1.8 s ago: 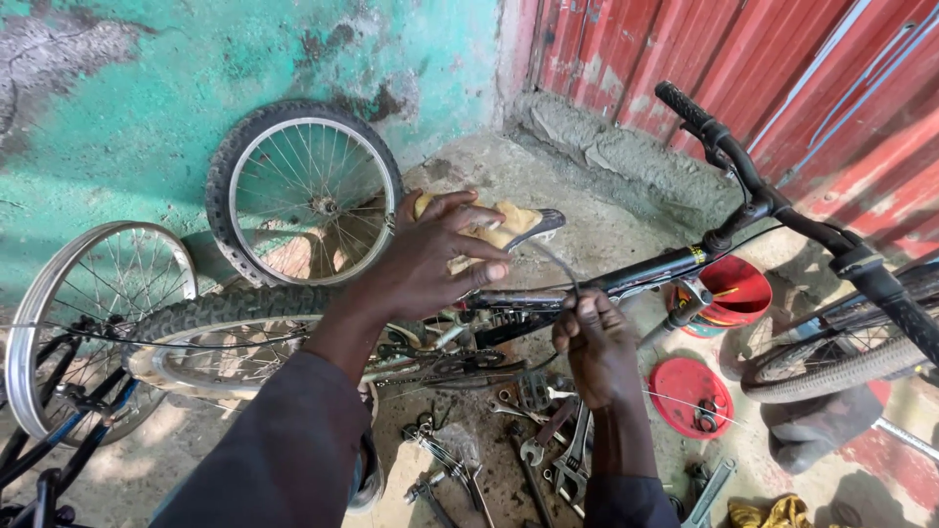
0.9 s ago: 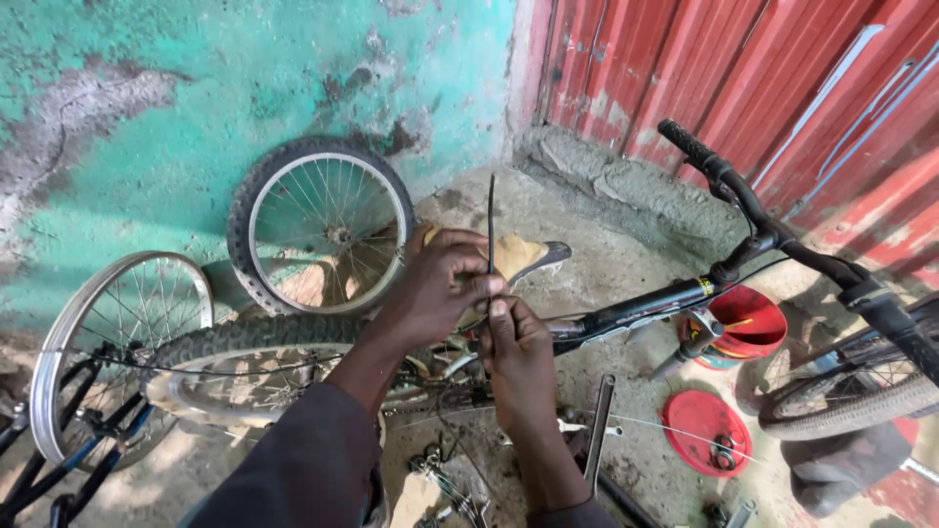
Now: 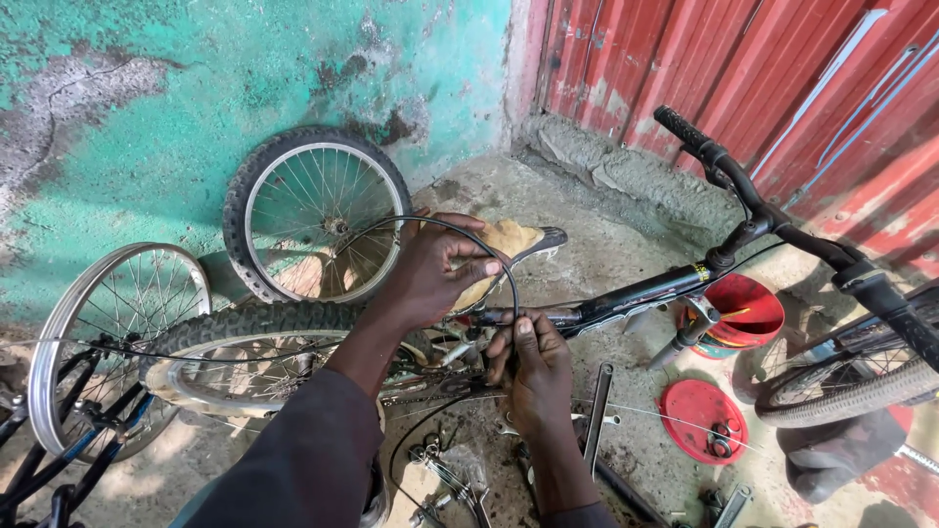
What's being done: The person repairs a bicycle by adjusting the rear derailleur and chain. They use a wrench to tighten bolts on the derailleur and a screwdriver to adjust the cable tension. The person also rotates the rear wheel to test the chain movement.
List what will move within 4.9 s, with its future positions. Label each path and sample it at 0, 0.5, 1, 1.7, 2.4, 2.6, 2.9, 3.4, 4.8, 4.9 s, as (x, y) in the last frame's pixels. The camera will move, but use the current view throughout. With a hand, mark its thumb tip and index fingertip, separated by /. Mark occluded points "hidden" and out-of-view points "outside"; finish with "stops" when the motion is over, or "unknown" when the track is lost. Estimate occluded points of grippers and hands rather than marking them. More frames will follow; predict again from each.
black cable housing: (515, 305) (494, 259) (509, 281) (527, 319) (580, 257) (552, 334) (545, 349) (554, 365) stops
left hand: (496, 273)/(493, 267) (421, 196)/(445, 214) (421, 200)/(443, 217) (435, 223)/(447, 232) (355, 280)/(371, 273) (360, 372)/(374, 371) (380, 391)/(383, 384) (404, 383)/(408, 384) (415, 371)/(428, 380) (415, 371)/(429, 378)
right hand: (524, 320)/(507, 319) (687, 352)/(676, 341) (741, 385)/(740, 394) (820, 306)/(847, 310) (815, 245)/(813, 235) (806, 240)/(813, 232) (805, 237)/(813, 234) (796, 239)/(813, 238) (799, 241)/(796, 232) (799, 242)/(795, 235)

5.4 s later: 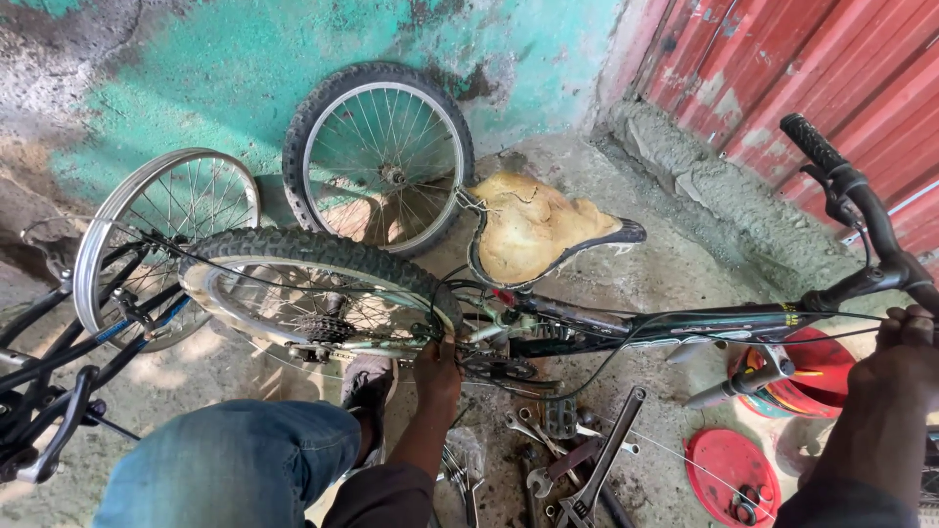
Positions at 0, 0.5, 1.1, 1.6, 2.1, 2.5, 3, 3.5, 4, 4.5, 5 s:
black cable housing: (584, 386) (580, 396) (567, 391) (594, 415) (590, 456) (545, 475) (485, 501) (485, 501) (485, 501) hidden hidden
black bicycle with worn saddle: (572, 323) (572, 323) (572, 323) (572, 323) (572, 323) (589, 329) (590, 323) (582, 319) (588, 324) (592, 333) (592, 333)
left hand: (447, 340)/(457, 354) (446, 343)/(455, 354) (444, 342)/(454, 347) (452, 355)/(463, 370) (447, 310)/(437, 308) (539, 198)/(486, 208) (532, 173)/(488, 186) (525, 162)/(487, 184) (484, 186)/(462, 197) (571, 427)/(570, 470) (539, 444)/(535, 463)
right hand: (922, 317)/(930, 303) (932, 322)/(936, 310) (904, 305)/(902, 303) (938, 328)/outside outside (687, 387)/(690, 394) (555, 377)/(526, 406) (570, 376)/(540, 399) (615, 391)/(592, 382) (713, 374)/(726, 364) (712, 391)/(706, 377)

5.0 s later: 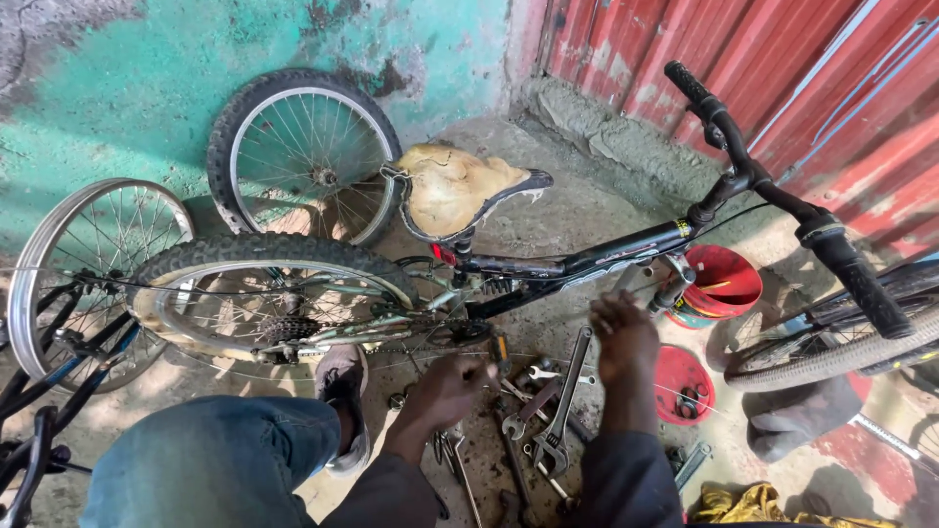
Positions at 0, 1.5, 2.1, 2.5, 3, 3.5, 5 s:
black cable housing: hidden (484, 380) (489, 416) (484, 410) (531, 421) (608, 415) (622, 405)
cable cutters with red handles: hidden hidden hidden (665, 522) (665, 522) (665, 522) (566, 427)
red-handled combination pliers: hidden hidden hidden hidden hidden outside (554, 425)
left hand: (493, 373)/(494, 391) (474, 386)/(478, 377) (474, 410)/(477, 423) (464, 397)/(469, 402) (503, 420)/(504, 420) (530, 421)/(537, 431) (522, 413)/(525, 419)
right hand: (632, 302)/(627, 293) (508, 383)/(506, 373) (592, 394)/(589, 402) (532, 468)/(538, 481) (585, 414)/(578, 422) (714, 379)/(712, 386) (536, 445)/(547, 459)

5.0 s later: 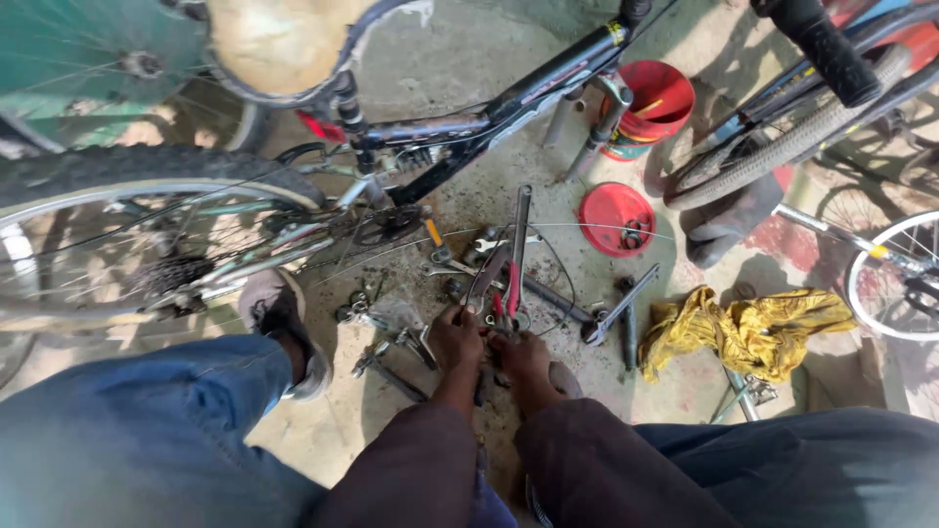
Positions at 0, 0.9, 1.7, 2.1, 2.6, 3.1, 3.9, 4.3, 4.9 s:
black cable housing: (565, 271) (553, 282) (534, 289) (554, 261) (428, 258) (407, 271) (451, 276) (467, 269) (454, 269)
cable cutters with red handles: (512, 311) (444, 360) (442, 330) (512, 265) (453, 260) (479, 279) (514, 274) (502, 272) (453, 317)
red-handled combination pliers: (500, 311) (445, 385) stops
left hand: (466, 308)/(471, 312) (433, 326)/(440, 327) (406, 307)/(407, 306) (353, 290)/(350, 298) (286, 307)/(305, 292) (262, 300)/(280, 280) (387, 339)/(379, 325) (400, 300)/(412, 299) (398, 289)/(408, 310)
right hand: (489, 334)/(504, 343) (451, 318)/(458, 334) (434, 307)/(439, 283) (484, 253)/(490, 247) (445, 263)/(456, 250) (470, 274)/(478, 261) (507, 265)/(510, 253) (496, 273)/(494, 260) (445, 299)/(444, 308)

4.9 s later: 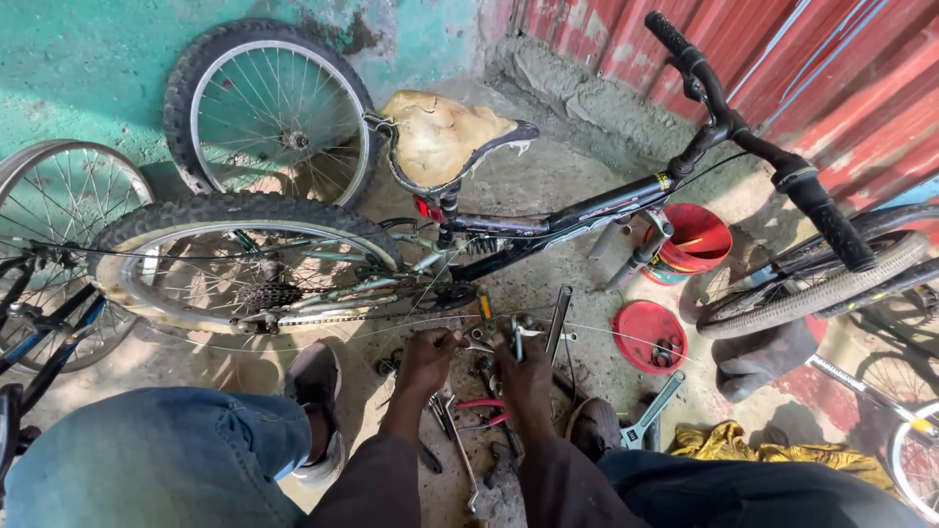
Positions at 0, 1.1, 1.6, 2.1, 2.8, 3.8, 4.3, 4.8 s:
black cable housing: (506, 326) (514, 322) (513, 299) (516, 296) (515, 286) (471, 315) (419, 320) (453, 271)
cable cutters with red handles: (518, 346) (487, 383) (472, 388) (475, 382) (470, 373) (469, 391) (521, 345) (513, 307)
left hand: (454, 333)/(458, 354) (483, 356)/(477, 347) (471, 354)/(482, 344) (469, 349)/(480, 343) (466, 345)/(472, 343) (432, 324)/(443, 320) (445, 336)/(454, 331) (406, 282)/(405, 290)
right hand: (496, 347)/(493, 355) (480, 368)/(478, 390) (471, 375)/(462, 390) (480, 374)/(475, 374) (487, 368)/(465, 372) (454, 392)/(434, 391) (488, 343)/(487, 353) (485, 307)/(484, 314)

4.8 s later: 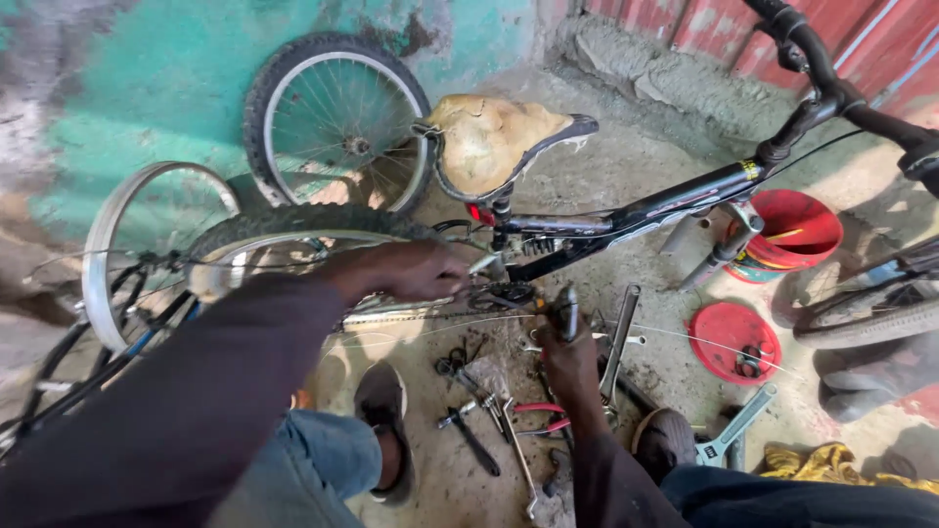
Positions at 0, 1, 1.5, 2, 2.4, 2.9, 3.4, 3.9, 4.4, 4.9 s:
black cable housing: (506, 279) (382, 283) (353, 300) (341, 305) (338, 315) (358, 302) (394, 299) (381, 306) (366, 305) (364, 305)
cable cutters with red handles: (569, 318) (459, 310) (418, 317) (404, 319) (400, 319) (425, 306) (433, 302) (432, 304) (420, 307) (412, 301)
left hand: (457, 289)/(457, 297) (313, 292)/(317, 288) (278, 299)/(277, 299) (262, 309)/(266, 302) (265, 318)/(270, 314) (289, 319)/(284, 314) (342, 311)/(343, 322) (418, 330)/(428, 330) (385, 305)/(395, 314) (379, 304)/(383, 313)
right hand: (538, 317)/(537, 324) (440, 305)/(445, 307) (407, 319)/(410, 306) (400, 329)/(400, 312) (396, 326)/(398, 315) (426, 313)/(429, 306) (429, 314)/(440, 313) (429, 312)/(440, 309) (420, 317)/(432, 312) (410, 312)/(423, 307)

